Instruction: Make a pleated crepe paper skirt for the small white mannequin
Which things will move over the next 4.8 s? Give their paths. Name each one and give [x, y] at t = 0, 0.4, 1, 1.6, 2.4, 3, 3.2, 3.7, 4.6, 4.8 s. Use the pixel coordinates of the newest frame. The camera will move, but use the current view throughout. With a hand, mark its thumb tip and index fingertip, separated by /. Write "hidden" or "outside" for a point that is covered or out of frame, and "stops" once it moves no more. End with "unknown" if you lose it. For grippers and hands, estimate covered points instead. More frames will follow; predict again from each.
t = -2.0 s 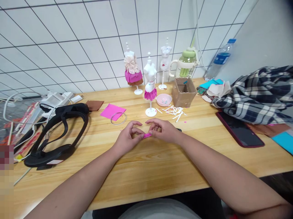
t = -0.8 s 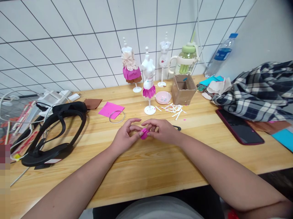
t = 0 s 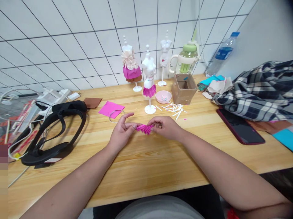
pleated pink crepe paper piece: [145, 129] [146, 133] [143, 129] [144, 136] [143, 130] [145, 130] stops
left hand: [139, 124]/[134, 114] [143, 130]/[139, 118] [138, 125]/[132, 113] [139, 133]/[134, 115] [143, 133]/[139, 115] [146, 136]/[141, 119] [144, 135]/[140, 118] [146, 136]/[141, 117] stops

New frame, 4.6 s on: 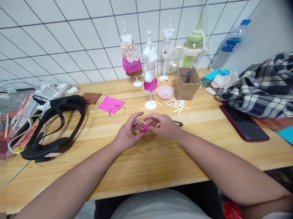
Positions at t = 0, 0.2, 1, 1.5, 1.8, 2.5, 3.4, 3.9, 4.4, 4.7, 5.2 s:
black thread snips: [178, 123] [178, 123] [178, 123] [168, 122] [162, 120] [147, 117] [148, 117] stops
left hand: [148, 133]/[143, 113] [147, 131]/[142, 112] [149, 132]/[141, 111] [145, 126]/[136, 110] [145, 126]/[136, 110] [145, 131]/[142, 115] [145, 132]/[145, 117] [144, 130]/[143, 117] [143, 131]/[146, 120] stops
right hand: [148, 128]/[143, 122] [149, 128]/[143, 120] [148, 127]/[145, 115] [156, 119]/[160, 116] [162, 119]/[163, 119] [149, 119]/[149, 125] [148, 120]/[152, 128] [149, 119]/[151, 127] [148, 121]/[154, 129] stops

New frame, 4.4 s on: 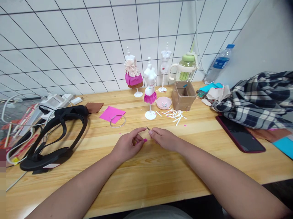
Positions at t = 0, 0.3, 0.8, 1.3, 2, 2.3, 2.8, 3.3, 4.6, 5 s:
black thread snips: [149, 130] [149, 129] [149, 129] [150, 129] [163, 130] [166, 134] [168, 135] [162, 130] [164, 157] [164, 157]
left hand: [144, 141]/[146, 130] [143, 140]/[146, 130] [143, 141]/[146, 129] [143, 142]/[146, 129] [143, 137]/[137, 119] [144, 138]/[138, 120] [145, 139]/[139, 121] [145, 139]/[139, 121] [145, 140]/[141, 121] [145, 141]/[141, 122]
right hand: [149, 131]/[154, 139] [149, 131]/[154, 139] [149, 132]/[154, 139] [150, 132]/[154, 137] [162, 131]/[163, 125] [163, 128]/[161, 127] [164, 124]/[163, 125] [162, 122]/[161, 124] [148, 139]/[146, 140] [149, 140]/[147, 140]

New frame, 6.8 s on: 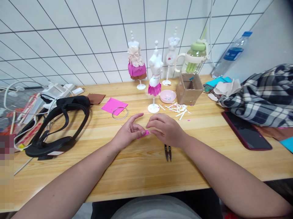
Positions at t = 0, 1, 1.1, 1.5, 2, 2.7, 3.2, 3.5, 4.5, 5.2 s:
pleated pink crepe paper piece: [147, 133] [142, 134] [142, 132] [144, 132] [143, 134] [146, 142] [146, 142] [146, 133] stops
left hand: [147, 132]/[143, 115] [144, 129]/[146, 117] [141, 126]/[141, 113] [148, 132]/[142, 112] [146, 134]/[144, 114] [148, 144]/[152, 123] [148, 144]/[153, 123] [147, 134]/[145, 118] [147, 131]/[144, 121] [148, 131]/[143, 118]
right hand: [153, 130]/[147, 129] [150, 132]/[148, 132] [150, 130]/[150, 130] [150, 130]/[151, 131] [154, 125]/[154, 119] [154, 122]/[153, 121] [155, 121]/[155, 122] [154, 122]/[154, 123] [149, 130]/[148, 132] [148, 131]/[149, 131]

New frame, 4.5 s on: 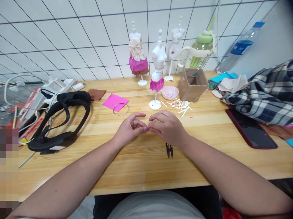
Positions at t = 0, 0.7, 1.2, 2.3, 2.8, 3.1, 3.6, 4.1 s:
pleated pink crepe paper piece: [148, 129] [148, 128] [146, 124] [149, 125] [150, 125] [149, 127] [155, 122] [162, 120]
small white mannequin with pink pleated skirt: [157, 74] [157, 74] [157, 74] [157, 74] [157, 74] [157, 74] [157, 74] [156, 63]
left hand: [148, 128]/[145, 117] [149, 128]/[144, 115] [148, 126]/[145, 116] [148, 128]/[149, 125] [146, 126]/[147, 125] [145, 125]/[147, 125] [143, 119]/[143, 115] [156, 93]/[153, 94]
right hand: [150, 127]/[149, 129] [149, 128]/[150, 128] [153, 121]/[153, 125] [155, 126]/[150, 126] [155, 128]/[150, 124] [152, 125]/[151, 125] [159, 120]/[156, 117] [162, 116]/[161, 116]

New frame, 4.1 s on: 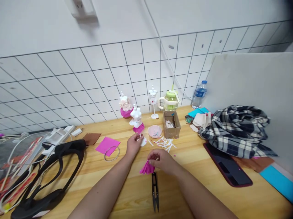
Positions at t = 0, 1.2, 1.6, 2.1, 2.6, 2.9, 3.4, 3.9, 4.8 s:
pleated pink crepe paper piece: [147, 168] [143, 151] [139, 156] [140, 154] [145, 157] [143, 158] [145, 156] [146, 156] [143, 156]
small white mannequin with pink pleated skirt: [137, 123] [123, 136] [126, 138] [128, 139] [129, 139] [130, 140] [131, 141] [132, 141] [128, 142]
left hand: [144, 136]/[142, 135] [134, 168]/[138, 165] [135, 169]/[139, 169] [136, 171]/[139, 174] [136, 170]/[141, 168] [137, 172]/[140, 173] [137, 173]/[141, 169] [137, 173]/[142, 170] [138, 175]/[141, 182]
right hand: [146, 164]/[147, 162] [138, 150]/[143, 149] [137, 150]/[141, 150] [138, 149]/[142, 150] [143, 150]/[148, 150] [140, 151]/[144, 151] [142, 148]/[146, 149] [143, 149]/[147, 149] [136, 150]/[146, 146]

